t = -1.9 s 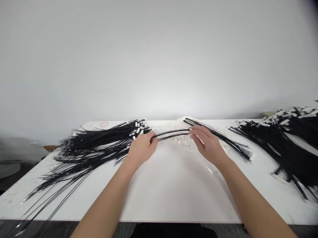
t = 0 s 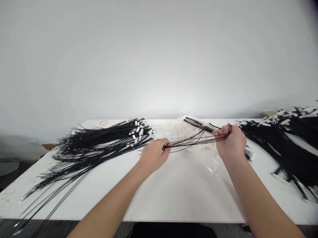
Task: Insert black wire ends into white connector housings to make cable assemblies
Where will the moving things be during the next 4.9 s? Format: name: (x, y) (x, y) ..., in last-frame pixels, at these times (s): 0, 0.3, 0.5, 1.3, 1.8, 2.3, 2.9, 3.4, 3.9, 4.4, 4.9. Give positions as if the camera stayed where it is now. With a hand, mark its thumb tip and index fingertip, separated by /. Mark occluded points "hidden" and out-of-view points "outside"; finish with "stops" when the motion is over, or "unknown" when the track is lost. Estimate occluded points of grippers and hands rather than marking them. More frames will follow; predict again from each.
black wire bundle with white connector: (196, 140) (196, 141) (197, 141) (203, 144) (207, 148) (207, 149) (207, 150) (208, 153) (209, 155) (209, 156) (209, 157)
left hand: (168, 147)/(169, 150) (167, 145)/(167, 146) (166, 146)/(166, 145) (171, 148)/(175, 148) (172, 158)/(180, 156) (177, 155)/(191, 156) (171, 159)/(177, 159) (175, 161)/(167, 152) (177, 160)/(174, 148) (177, 167)/(175, 149) (177, 174)/(176, 150)
right hand: (229, 126)/(230, 127) (229, 126)/(232, 129) (229, 128)/(233, 130) (231, 129)/(235, 132) (230, 130)/(234, 133) (226, 130)/(230, 133) stops

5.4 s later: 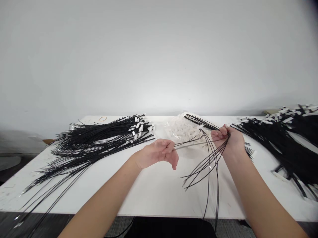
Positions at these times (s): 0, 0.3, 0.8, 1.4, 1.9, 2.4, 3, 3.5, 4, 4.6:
black wire bundle with white connector: (211, 155) (214, 158) (217, 161) (194, 163) (183, 167) (180, 167) (175, 169) stops
small white connector housing: hidden hidden hidden (189, 132) (175, 139) (173, 143) (173, 145) hidden hidden hidden
left hand: (167, 143)/(164, 154) (175, 171)/(182, 161) (176, 169)/(183, 161) (172, 137)/(176, 137) (170, 137)/(170, 143) (172, 136)/(167, 142) (174, 138)/(170, 143) stops
right hand: (224, 128)/(228, 129) (222, 130)/(226, 127) (217, 126)/(219, 124) (191, 132)/(189, 134) (180, 137)/(177, 142) (177, 141)/(176, 144) (173, 148)/(174, 156) (173, 148)/(170, 155) (174, 148)/(173, 157) (173, 147)/(177, 155)

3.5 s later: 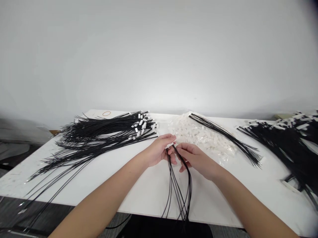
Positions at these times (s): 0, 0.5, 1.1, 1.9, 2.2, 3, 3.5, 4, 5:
black wire bundle with white connector: (179, 171) (178, 171) (177, 171) (164, 162) (160, 158) (166, 166) stops
left hand: (176, 137)/(174, 143) (177, 138)/(175, 143) (178, 138)/(175, 143) (170, 129)/(165, 136) (164, 125)/(160, 132) (173, 138)/(169, 142) (175, 137)/(173, 142) (172, 132)/(171, 136) (173, 131)/(171, 136)
right hand: (177, 148)/(173, 155) (178, 148)/(176, 157) (177, 147)/(180, 156) (191, 178)/(201, 188) (191, 172)/(190, 187) (221, 125)/(212, 124) (214, 125)/(209, 123) (201, 137)/(200, 139) (201, 137)/(199, 140)

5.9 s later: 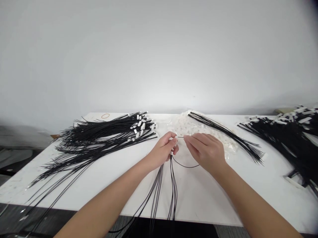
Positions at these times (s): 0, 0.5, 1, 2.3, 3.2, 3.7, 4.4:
left hand: (178, 137)/(177, 141) (173, 135)/(170, 140) (173, 137)/(171, 141) (174, 133)/(172, 141) (173, 132)/(171, 139) (172, 131)/(171, 137) (173, 133)/(172, 140)
right hand: (189, 141)/(187, 140) (178, 157)/(172, 158) (179, 155)/(175, 158) (179, 156)/(178, 158) (177, 159)/(176, 160) (180, 149)/(185, 155) (239, 116)/(233, 119)

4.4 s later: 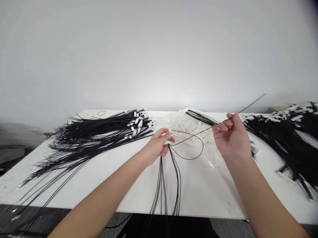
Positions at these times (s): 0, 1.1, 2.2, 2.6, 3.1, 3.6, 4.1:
small white connector housing: (170, 133) (169, 131) (169, 131) (170, 131) (170, 131) (176, 137) (176, 138)
left hand: (171, 130)/(170, 137) (170, 129)/(170, 134) (171, 129)/(170, 133) (171, 130)/(170, 133) (171, 130)/(171, 133) (177, 135)/(175, 138) (177, 136)/(177, 139)
right hand: (236, 113)/(230, 116) (192, 135)/(199, 143) (192, 135)/(197, 142) (191, 134)/(196, 141) (192, 135)/(196, 141) (188, 138)/(186, 136) (187, 139)/(186, 138)

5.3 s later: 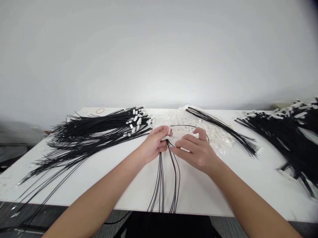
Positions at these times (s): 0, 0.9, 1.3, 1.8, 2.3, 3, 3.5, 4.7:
small white connector housing: (169, 130) (168, 130) (168, 129) (167, 129) (168, 129) (166, 129) (169, 130) (176, 139)
left hand: (170, 128)/(170, 133) (169, 128)/(168, 133) (169, 128)/(168, 132) (168, 127)/(169, 131) (169, 128)/(171, 132) (167, 127)/(169, 131) (169, 128)/(169, 133) (177, 136)/(177, 141)
right hand: (180, 146)/(178, 151) (249, 110)/(239, 113) (208, 120)/(204, 116) (195, 129)/(196, 131) (194, 129)/(195, 133) (189, 136)/(191, 138) (194, 132)/(193, 133) (187, 138)/(186, 139)

